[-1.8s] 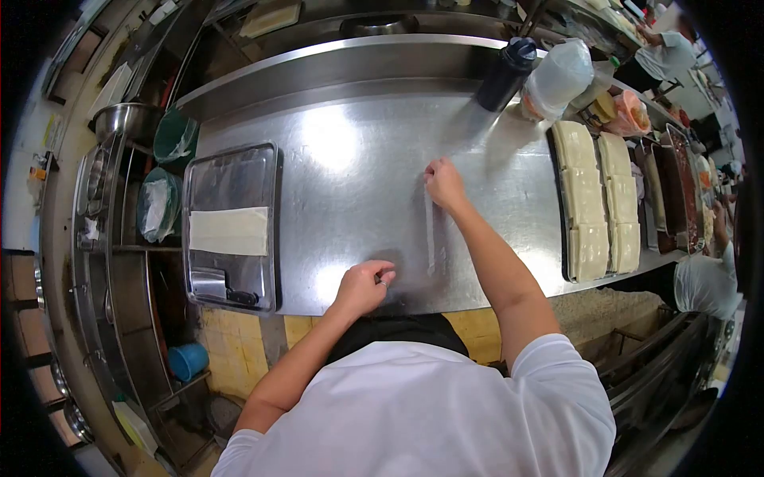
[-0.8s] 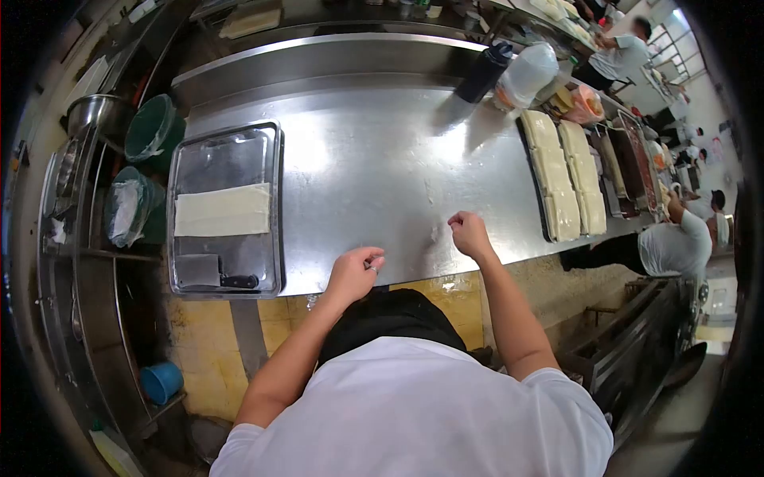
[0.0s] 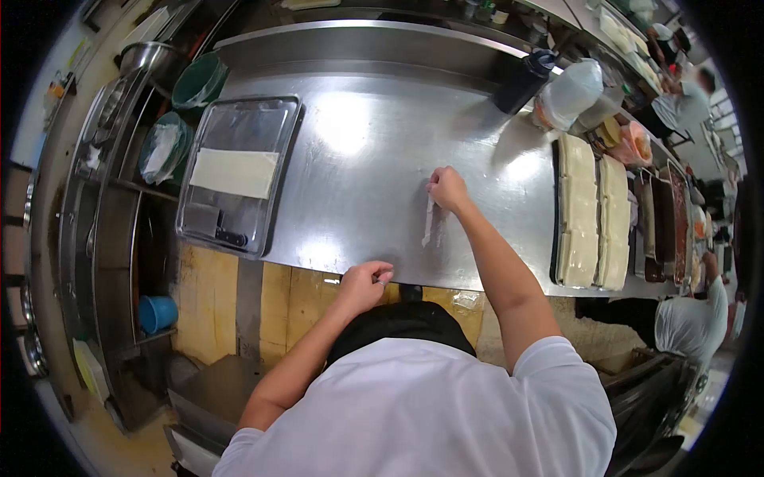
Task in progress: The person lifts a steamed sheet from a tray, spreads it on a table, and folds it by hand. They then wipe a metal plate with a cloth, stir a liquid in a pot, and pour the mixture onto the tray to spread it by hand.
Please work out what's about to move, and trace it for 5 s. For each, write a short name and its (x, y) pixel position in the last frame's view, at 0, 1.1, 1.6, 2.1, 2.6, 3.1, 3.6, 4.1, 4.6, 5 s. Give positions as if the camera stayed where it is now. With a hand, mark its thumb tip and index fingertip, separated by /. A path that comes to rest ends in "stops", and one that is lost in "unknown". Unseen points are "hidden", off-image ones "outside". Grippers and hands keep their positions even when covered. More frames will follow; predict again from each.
thin translucent strip of rice sheet: (429, 217) (433, 267) (436, 279) (324, 292) (200, 318) hidden hidden hidden hidden hidden
left hand: (390, 274)/(389, 267) (423, 261)/(427, 254) (436, 283)/(434, 278) (327, 298)/(317, 285) (196, 317)/(190, 310) (96, 312)/(87, 306) (112, 316)/(109, 314) (170, 425)/(171, 428) (226, 465)/(232, 476) (218, 462)/(222, 472)
right hand: (430, 185)/(434, 181) (445, 284)/(447, 280) (436, 263)/(426, 263) (328, 293)/(327, 299) (203, 314)/(204, 318) (66, 278)/(58, 268) (155, 321)/(152, 317) (166, 413)/(168, 412) (191, 449)/(192, 447) (213, 467)/(215, 465)

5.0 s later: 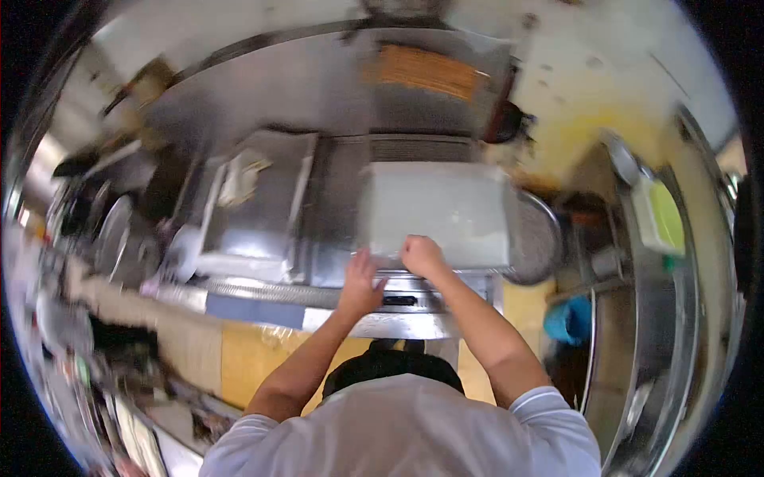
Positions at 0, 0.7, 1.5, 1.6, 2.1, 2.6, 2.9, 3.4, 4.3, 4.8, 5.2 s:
long metal ladle with wooden handle: hidden (93, 276) (93, 276) (93, 276) (101, 264) (110, 252) (101, 267) (118, 245) (112, 249) (113, 256) (106, 256)
left hand: (385, 281)/(379, 260) (284, 342)/(271, 329) (169, 383)/(163, 379) (159, 377)/(154, 375) (124, 334)/(121, 332) (99, 295)/(98, 290) (101, 282)/(101, 277) stops
right hand: (405, 251)/(407, 250) (384, 273)/(397, 267) (127, 342)/(114, 325) (104, 318)/(93, 301) (82, 276)/(75, 279) (96, 246)/(97, 243) (88, 267)/(89, 265) (112, 258)/(113, 250) (103, 256)/(108, 252) (110, 268)/(109, 258) (95, 256)/(98, 253)

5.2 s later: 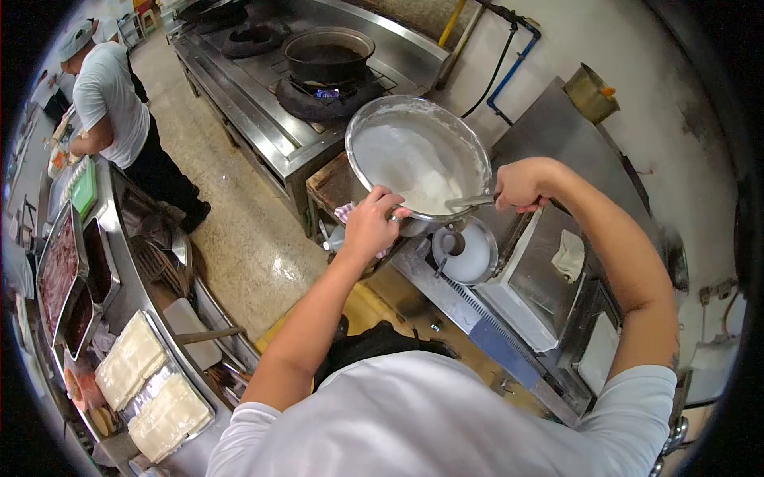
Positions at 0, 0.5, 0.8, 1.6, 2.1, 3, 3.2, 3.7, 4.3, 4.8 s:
long metal ladle with wooden handle: (470, 202) (454, 183) (460, 207) (455, 208) (448, 194) (465, 199) (466, 203) (436, 212) stops
peaked stainless steel steamer lid: (547, 274) (547, 274) (547, 274) (547, 274) (547, 274) (547, 274) (547, 274) (547, 274) (606, 270) (635, 272)
crumpled off-white rag: (569, 254) (569, 254) (569, 254) (569, 254) (569, 254) (569, 254) (569, 254) (569, 254) (567, 254) (599, 251)
left hand: (409, 210)/(400, 202) (409, 210)/(401, 200) (409, 211)/(401, 200) (408, 210)/(402, 201) (411, 210)/(403, 202) (410, 212)/(404, 202) (416, 212)/(413, 205) (511, 303)/(510, 294) (531, 308)/(528, 303) (523, 319)/(521, 311)
right hand: (503, 209)/(513, 214) (484, 224)/(489, 214) (494, 216)/(506, 220) (485, 217)/(493, 220) (478, 233)/(480, 246) (485, 244)/(488, 237) (485, 226)/(490, 213) (558, 286)/(563, 279) (577, 253)/(578, 256) (605, 256)/(608, 259)

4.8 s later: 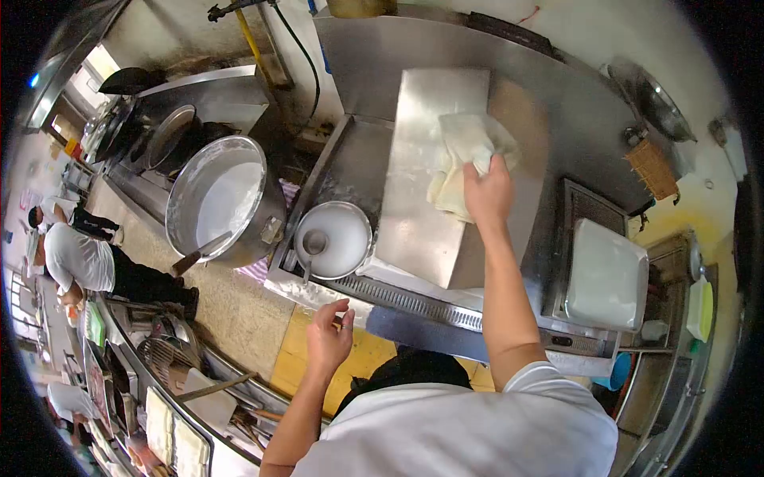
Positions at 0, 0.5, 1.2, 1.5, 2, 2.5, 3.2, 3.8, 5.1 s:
peaked stainless steel steamer lid: (463, 179) (187, 277) outside outside outside stops
crumpled off-white rag: (468, 161) (190, 320) outside outside outside stops
left hand: (350, 313)/(345, 303) (241, 430)/(231, 420) outside outside outside outside (266, 465)/(261, 457) (412, 409)/(408, 396) (476, 363)/(472, 347)
right hand: (469, 166)/(485, 164) (213, 362)/(232, 358) outside outside outside outside (290, 457)/(282, 443) (433, 406)/(435, 385) (499, 364)/(497, 352)

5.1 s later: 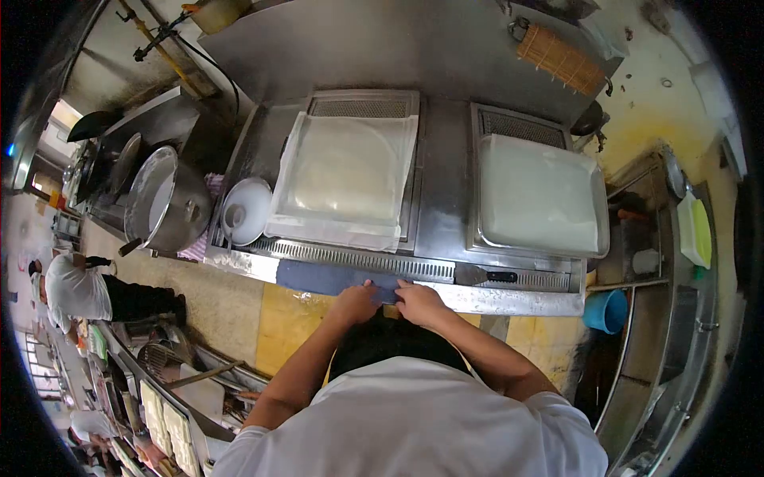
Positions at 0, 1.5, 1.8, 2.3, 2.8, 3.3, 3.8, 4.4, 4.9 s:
white steaming cloth: (344, 179) (355, 180) (342, 173) (307, 215) (225, 397) outside outside outside outside
steamed rice sheet: (346, 174) (352, 177) (338, 170) (297, 215) (215, 421) outside outside outside outside
left hand: (378, 305)/(376, 289) (295, 112)/(295, 111) (268, 114)/(267, 113) (174, 246)/(172, 247) outside unknown
right hand: (400, 304)/(400, 292) (421, 117)/(423, 117) (425, 112)/(425, 111) (385, 129)/(388, 125) (133, 381)/(130, 381) unknown

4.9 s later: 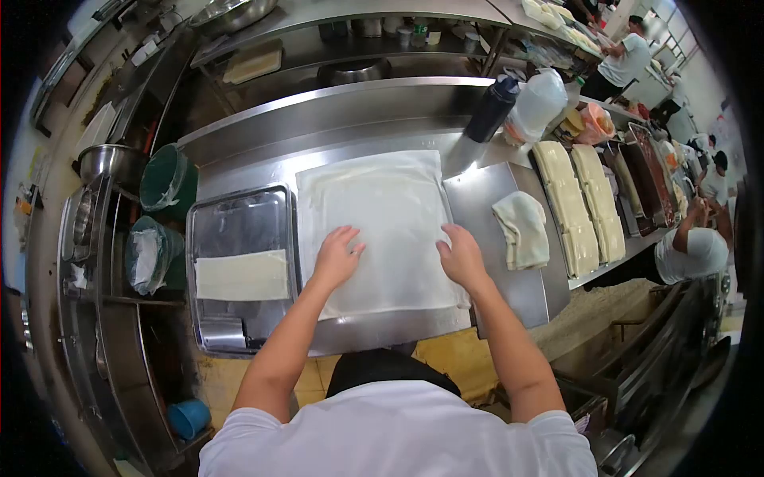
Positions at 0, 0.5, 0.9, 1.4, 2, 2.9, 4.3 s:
white steaming cloth: (382, 236) (367, 213) (367, 201) (362, 203) (367, 234) (385, 296) (386, 399)
left hand: (361, 247)/(355, 232) (358, 179)/(351, 161) (318, 183)/(312, 169) (295, 176)/(294, 174) (315, 239)/(315, 225) (319, 347)/(319, 341) outside
right hand: (440, 243)/(445, 228) (386, 171)/(400, 161) (424, 172)/(433, 159) (442, 161)/(442, 160) (418, 198)/(425, 181) (454, 324)/(454, 316) outside

